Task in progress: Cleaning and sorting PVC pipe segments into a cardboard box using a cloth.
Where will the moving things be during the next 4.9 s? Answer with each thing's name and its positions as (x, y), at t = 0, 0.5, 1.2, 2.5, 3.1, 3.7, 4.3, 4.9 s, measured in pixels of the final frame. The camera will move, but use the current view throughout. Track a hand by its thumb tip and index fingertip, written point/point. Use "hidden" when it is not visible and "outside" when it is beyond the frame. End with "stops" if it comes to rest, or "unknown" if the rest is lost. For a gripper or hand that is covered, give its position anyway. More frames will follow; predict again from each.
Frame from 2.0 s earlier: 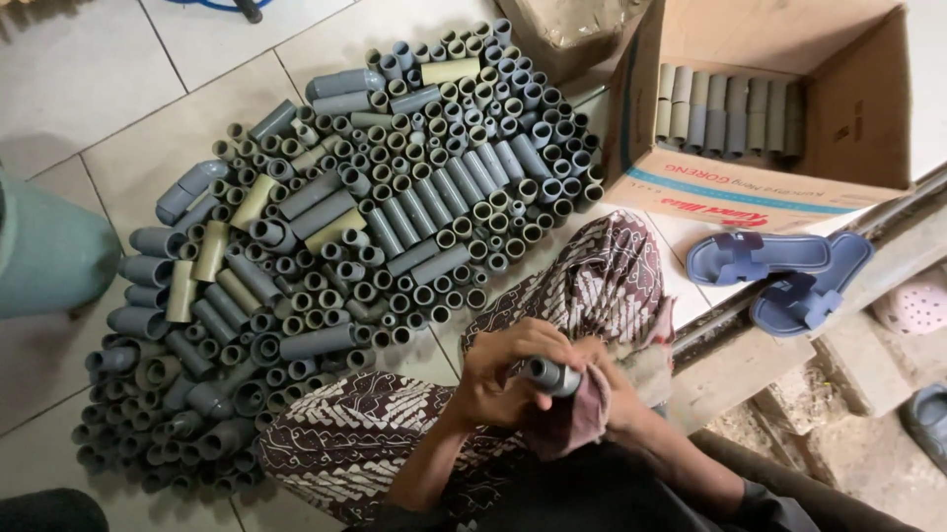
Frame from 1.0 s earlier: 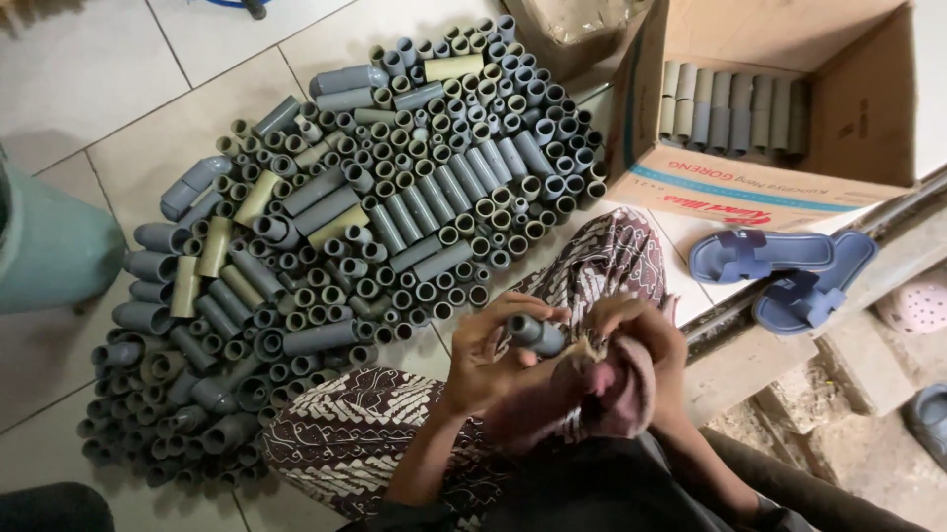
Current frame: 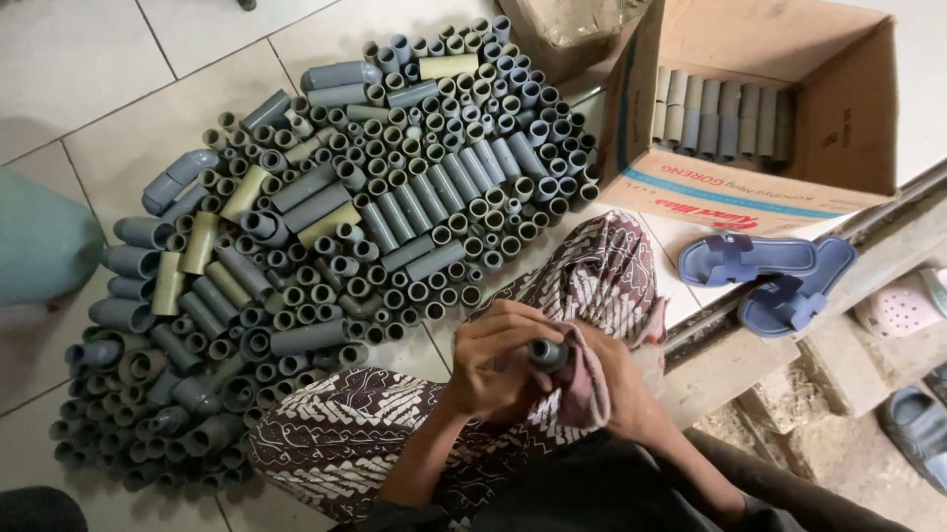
pink and beige cloth: (583, 384) (597, 415) (621, 427) (603, 381) (577, 364) (574, 347) (555, 370) (534, 407)
grey PVC threaded fitting: (549, 355) (559, 389) (571, 413) (579, 369) (558, 352) (532, 331) (539, 337) (510, 377)
left hand: (558, 375)/(556, 340) (562, 400)/(567, 370) (571, 413)/(565, 388) (584, 391)/(581, 382) (535, 347)/(540, 354) (536, 365)/(521, 316) (524, 362)/(533, 320) (505, 392)/(510, 355)
right hand: (551, 391)/(549, 366) (583, 453)/(571, 360) (570, 436)/(583, 388) (595, 353)/(584, 343) (564, 357)/(574, 341) (562, 365)/(570, 310) (541, 340)/(559, 334) (520, 396)/(526, 383)

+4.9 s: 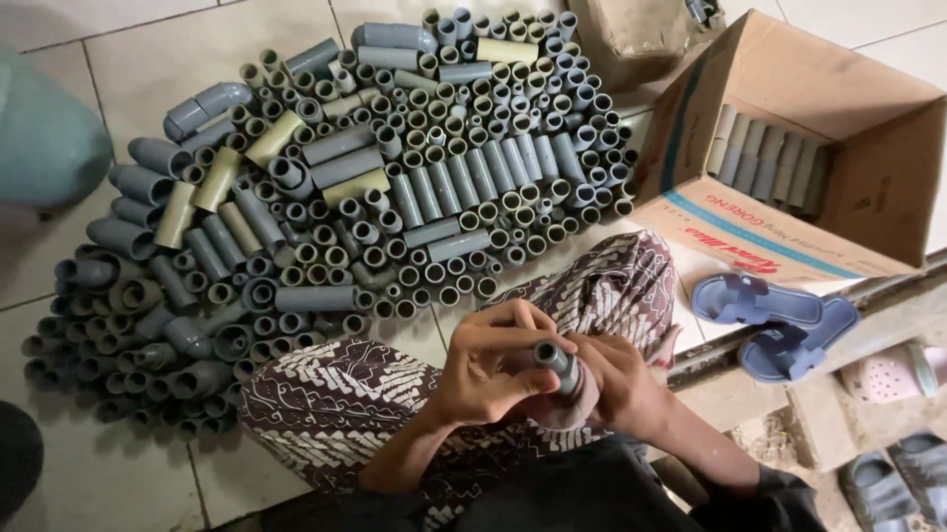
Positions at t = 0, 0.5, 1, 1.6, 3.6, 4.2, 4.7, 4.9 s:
pink and beige cloth: (570, 399) (551, 406) (564, 424) (568, 358) (914, 396) (762, 260) (770, 249) (774, 248)
grey PVC threaded fitting: (556, 365) (554, 331) (558, 376) hidden hidden hidden hidden hidden
grey PVC threaded fitting: hidden hidden hidden hidden hidden (763, 166) (734, 202) (721, 218)
left hand: (559, 378)/(566, 342) (541, 375)/(549, 306) (556, 353)/(569, 343) (531, 373)/(555, 339) (377, 238)/(377, 271) (675, 189)/(692, 184) (683, 184)/(687, 191) (686, 182)/(688, 188)
right hand: (561, 385)/(561, 375) (563, 345)/(572, 348) (561, 398)/(554, 400) (552, 376)/(559, 384) outside (770, 245)/(790, 242) (777, 234)/(789, 227) (781, 233)/(792, 224)

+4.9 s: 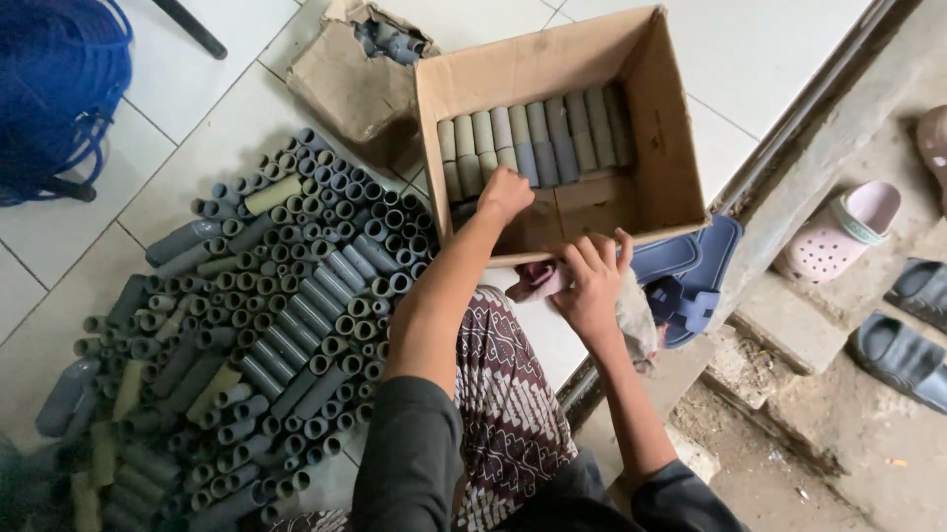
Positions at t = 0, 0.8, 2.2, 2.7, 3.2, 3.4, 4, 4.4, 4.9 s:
pink and beige cloth: (547, 281) (498, 434) (424, 494) (411, 514) outside outside outside outside outside
grey PVC threaded fitting: (462, 298) (416, 427) outside outside outside outside outside outside outside
left hand: (508, 199)/(513, 203) (428, 441)/(427, 406) outside/(349, 511) outside outside outside outside outside outside/(295, 517)
right hand: (547, 262)/(548, 251) (482, 446)/(482, 417) (386, 503)/(397, 496) (385, 526)/(389, 512) outside/(404, 504) outside/(395, 519) outside outside/(322, 528) outside/(306, 523)

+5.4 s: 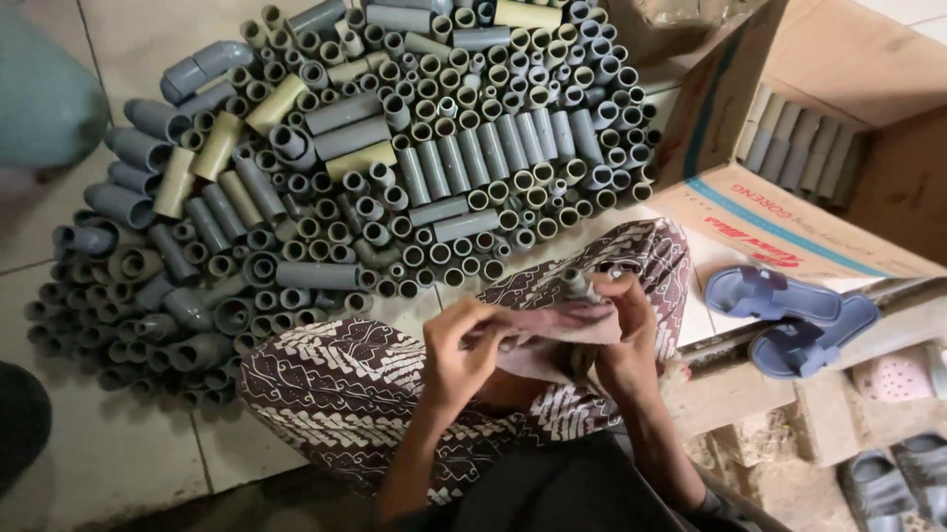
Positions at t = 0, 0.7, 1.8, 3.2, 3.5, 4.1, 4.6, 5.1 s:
pink and beige cloth: (553, 334) (600, 314) (638, 382) (698, 428) (695, 442) (610, 355) (608, 375) (581, 345)
grey PVC threaded fitting: (583, 285) (572, 274) (567, 501) (572, 412) (610, 421) (565, 360) (578, 345) (562, 323)
left hand: (517, 322)/(520, 322) (589, 303)/(582, 257) (570, 531)/(586, 496) (583, 468)/(594, 409) (622, 472)/(632, 405) (576, 403)/(581, 344) (575, 377)/(558, 323) (555, 333)/(562, 300)
right hand: (580, 308)/(599, 294) (588, 280)/(593, 251) (661, 350)/(659, 320) (784, 501)/(740, 412) outside/(706, 417) (626, 392)/(633, 384) (613, 376)/(640, 364) (595, 327)/(603, 320)

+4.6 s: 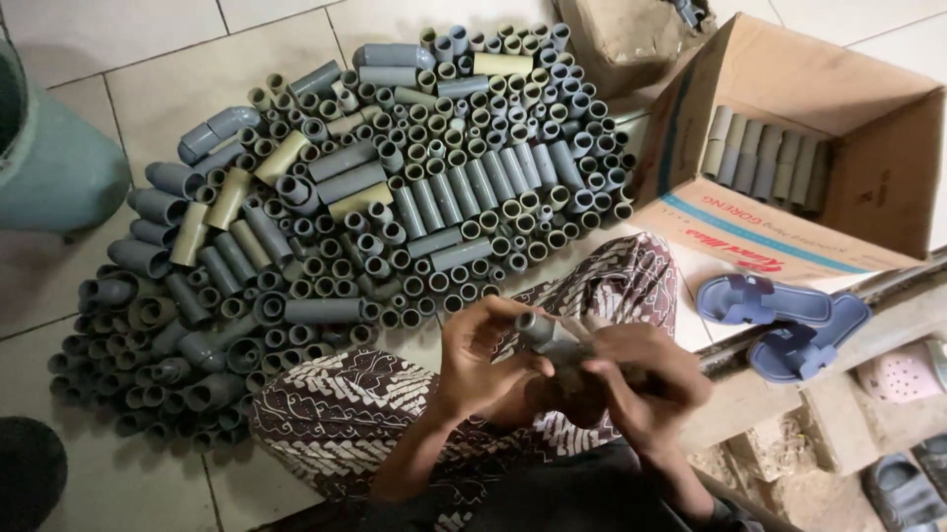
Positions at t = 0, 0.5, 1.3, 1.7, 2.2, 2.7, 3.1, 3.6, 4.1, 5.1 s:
pink and beige cloth: (580, 364) (557, 342) (541, 346) (535, 336) (551, 303) (583, 318) (551, 334) (582, 343) (598, 329) (580, 346)
grey PVC threaded fitting: (550, 338) (537, 322) (537, 286) (521, 289) (547, 343) (539, 315) (542, 297) (558, 321) (545, 321) (549, 322)
left hand: (551, 369)/(531, 320) (530, 331)/(533, 299) (524, 323)/(533, 284) (526, 319)/(516, 277) (552, 373)/(559, 276) (538, 328)/(541, 287) (546, 326)/(535, 281) (553, 344)/(543, 305) (553, 335)/(552, 303) (544, 332)/(537, 314)
right hand: (584, 364)/(607, 350) (568, 325)/(574, 317) (559, 320)/(566, 313) (541, 324)/(545, 316) (554, 314)/(556, 319) (589, 309)/(600, 304) (553, 314)/(555, 311) (578, 304)/(569, 304) (577, 309)/(573, 307) (558, 357)/(568, 345)

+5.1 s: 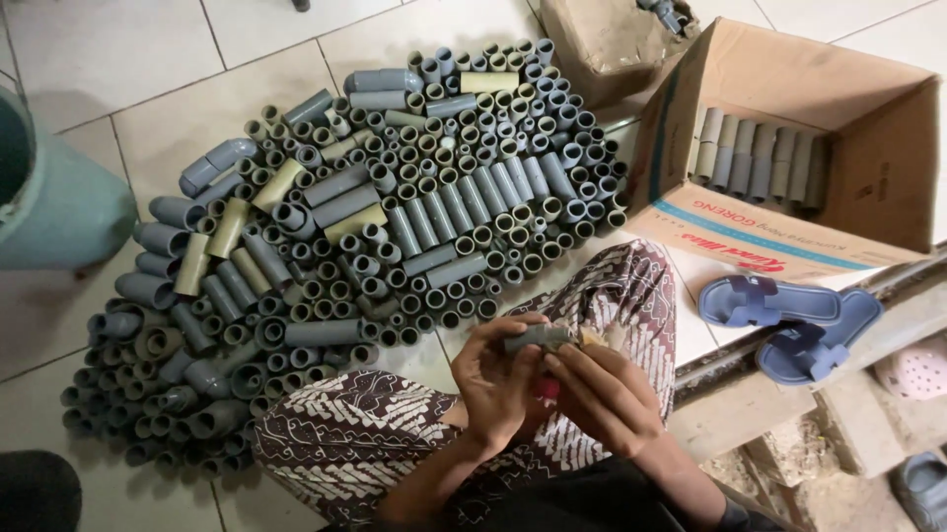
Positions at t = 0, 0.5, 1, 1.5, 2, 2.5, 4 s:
pink and beige cloth: (570, 362) (571, 366) (575, 378) (567, 387) (559, 374) (554, 370) (532, 340)
grey PVC threaded fitting: (537, 340) (550, 333) (553, 334) (549, 348) (535, 331) (524, 332) (499, 298)
left hand: (532, 350)/(524, 332) (543, 347)/(534, 324) (557, 357)/(548, 321) (541, 358)/(553, 330) (545, 362)/(534, 319) (524, 334)/(533, 313) (512, 319)/(522, 295)
right hand: (549, 374)/(557, 362) (573, 361)/(584, 348) (578, 373)/(581, 360) (580, 354)/(581, 347) (564, 345)/(568, 341) (552, 332)/(551, 332) (526, 306)/(526, 304)

